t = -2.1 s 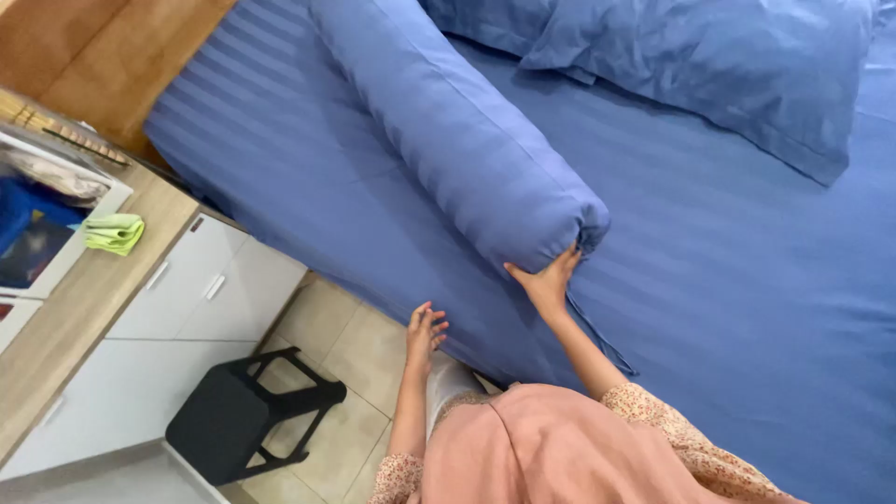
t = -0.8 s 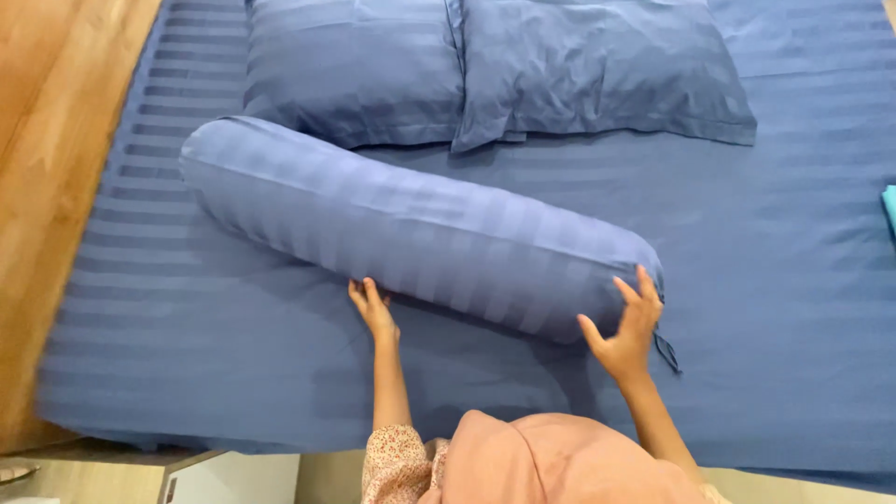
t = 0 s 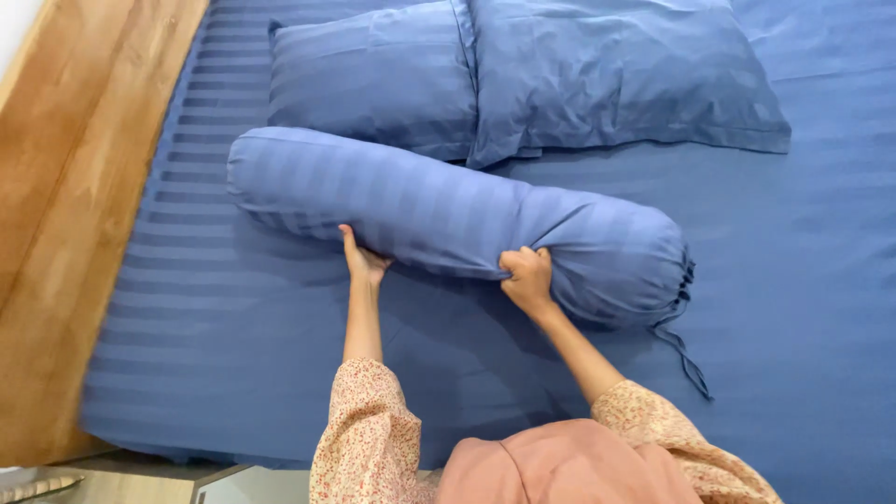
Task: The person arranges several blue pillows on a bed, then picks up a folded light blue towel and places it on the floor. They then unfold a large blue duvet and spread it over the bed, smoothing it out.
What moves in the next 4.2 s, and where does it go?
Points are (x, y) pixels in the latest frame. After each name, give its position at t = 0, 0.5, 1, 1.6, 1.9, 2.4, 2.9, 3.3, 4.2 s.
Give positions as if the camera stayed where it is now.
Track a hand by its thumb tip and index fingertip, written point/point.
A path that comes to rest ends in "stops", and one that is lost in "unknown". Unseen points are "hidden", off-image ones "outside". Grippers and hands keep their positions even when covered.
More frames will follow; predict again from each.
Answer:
blue bolster pillow: (455, 221) (649, 137) (620, 143) stops
blue striped pillow: (371, 77) (371, 77) (371, 77) (371, 77) (371, 77) (371, 77) (371, 77) (371, 77) (281, 117)
left hand: (340, 225)/(366, 222) (494, 200)/(505, 206) (545, 280)/(527, 249) (549, 315)/(538, 281) (551, 364)/(539, 329) (550, 428)/(548, 400) (384, 346)/(381, 336) (315, 304)/(310, 297) (253, 279)/(239, 270)
right hand: (506, 269)/(506, 270) (718, 168)/(723, 174) (655, 272)/(669, 251) (654, 313)/(668, 289) (657, 373)/(671, 347) (646, 392)/(659, 368) (449, 248)/(452, 219) (347, 153)/(354, 104) (307, 185)/(303, 165)

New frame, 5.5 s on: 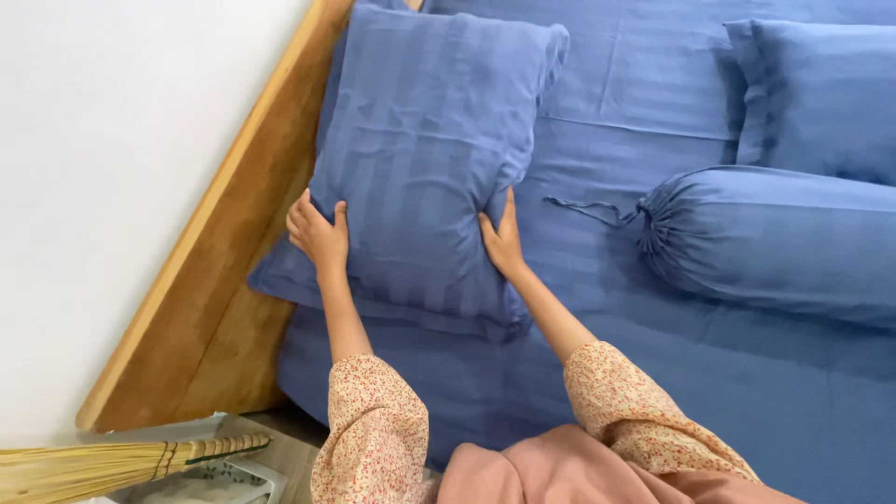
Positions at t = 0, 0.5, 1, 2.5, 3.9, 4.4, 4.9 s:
blue bolster pillow: (784, 241) (784, 241) (784, 241) (827, 356) (558, 118) (536, 115) (536, 115)
left hand: (343, 202)/(305, 190) (378, 214)/(350, 194) (437, 204)/(413, 181) (689, 404)/(688, 400) (564, 221)/(542, 180) (578, 236)/(565, 198) (616, 308)/(613, 279)
right hand: (482, 213)/(510, 183) (472, 250)/(491, 222) (587, 349)/(591, 328) (847, 399)/(826, 433) (574, 211)/(592, 192) (583, 260)/(605, 236) (652, 232)/(676, 230)

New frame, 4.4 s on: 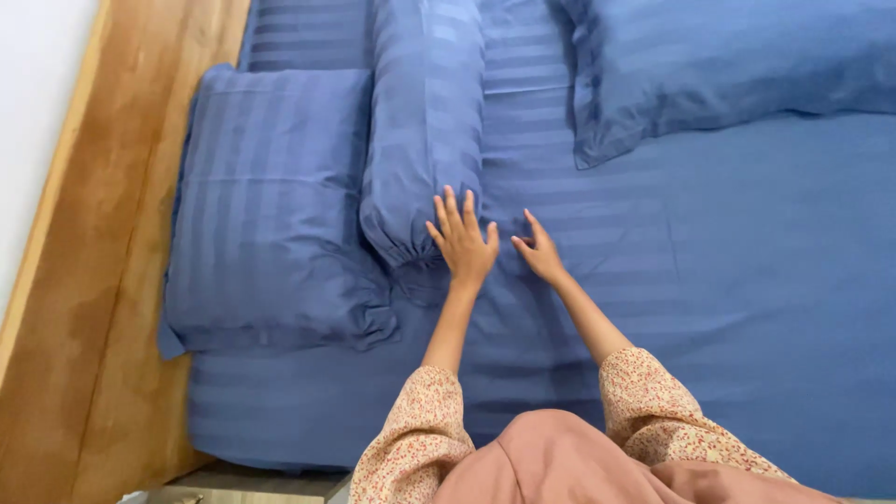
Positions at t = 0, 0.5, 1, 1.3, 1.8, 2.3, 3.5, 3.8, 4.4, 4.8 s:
blue striped pillow: (735, 59) (735, 59) (710, 106) (646, 179) (638, 221) (586, 279) (625, 247) (564, 166) (374, 20) (341, 11)
left hand: (493, 224)/(467, 191) (556, 276)/(546, 249) (534, 267)/(525, 251) (545, 274)/(530, 278) (522, 350)/(510, 351) (469, 375)/(424, 350) (554, 246)/(540, 231) (452, 173)/(425, 159) (325, 14)/outside (340, 150)/(320, 126)
right hand: (512, 239)/(527, 208) (571, 189)/(593, 179) (568, 249)/(575, 254) (522, 339)/(528, 339) (620, 318)/(625, 316) (729, 282)/(765, 273) (597, 320)/(633, 316) (568, 254)/(600, 245) (411, 39)/(432, 7) (374, 188)/(373, 156)

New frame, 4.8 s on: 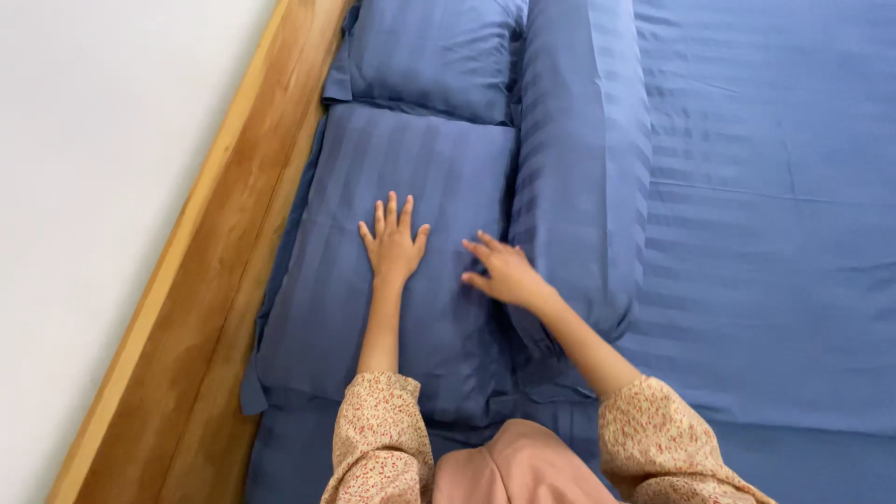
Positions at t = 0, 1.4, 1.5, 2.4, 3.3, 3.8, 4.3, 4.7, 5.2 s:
left hand: (426, 226)/(407, 196) (379, 351)/(340, 339) (450, 378)/(416, 351) outside outside outside outside outside outside
right hand: (465, 280)/(466, 241) (470, 421)/(471, 383) (480, 420)/(482, 382) outside outside outside outside outside outside

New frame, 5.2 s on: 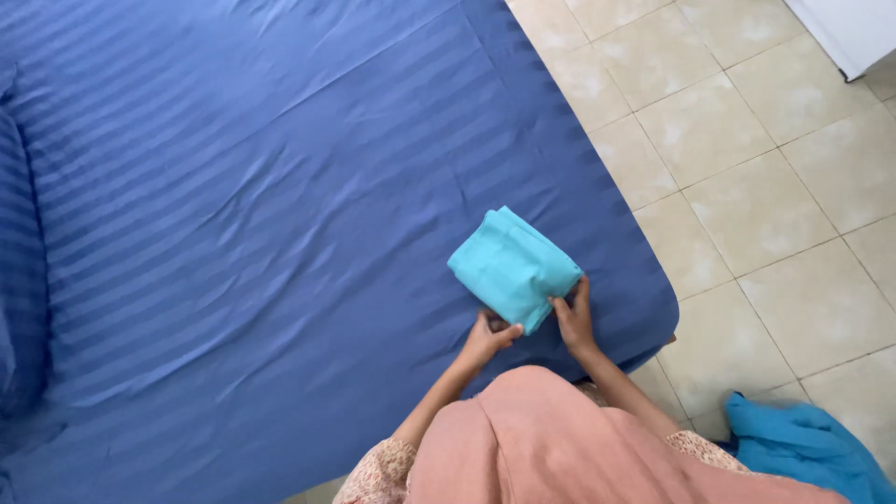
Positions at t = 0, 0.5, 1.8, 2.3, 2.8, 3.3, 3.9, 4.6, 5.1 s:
folded light blue towel: (514, 269) (489, 251) (795, 428) outside outside outside outside outside outside
left hand: (520, 325)/(502, 314) (474, 234)/(442, 228) (713, 378)/(697, 342) outside/(874, 314) outside outside outside outside/(893, 279) (841, 324)/(833, 335)
right hand: (554, 293)/(573, 269) (535, 256)/(554, 231) (770, 458)/(773, 444) outside outside outside outside (791, 343)/(773, 361) (772, 265)/(745, 274)

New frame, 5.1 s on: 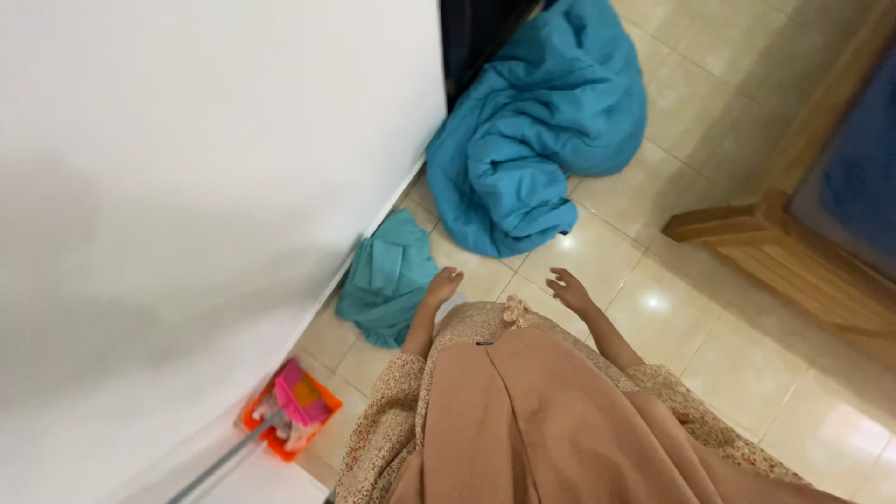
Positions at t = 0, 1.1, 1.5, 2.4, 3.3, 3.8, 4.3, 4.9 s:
large turquoise duvet: (539, 126) (539, 126) (539, 126) (486, 61) outside outside outside outside
left hand: (465, 269)/(456, 266) (534, 187)/(523, 178) (544, 173)/(535, 135) (468, 115)/(463, 65) outside outside outside outside
right hand: (546, 278)/(551, 268) (581, 193)/(588, 166) (578, 171)/(569, 131) (506, 90)/(500, 75) outside outside outside outside

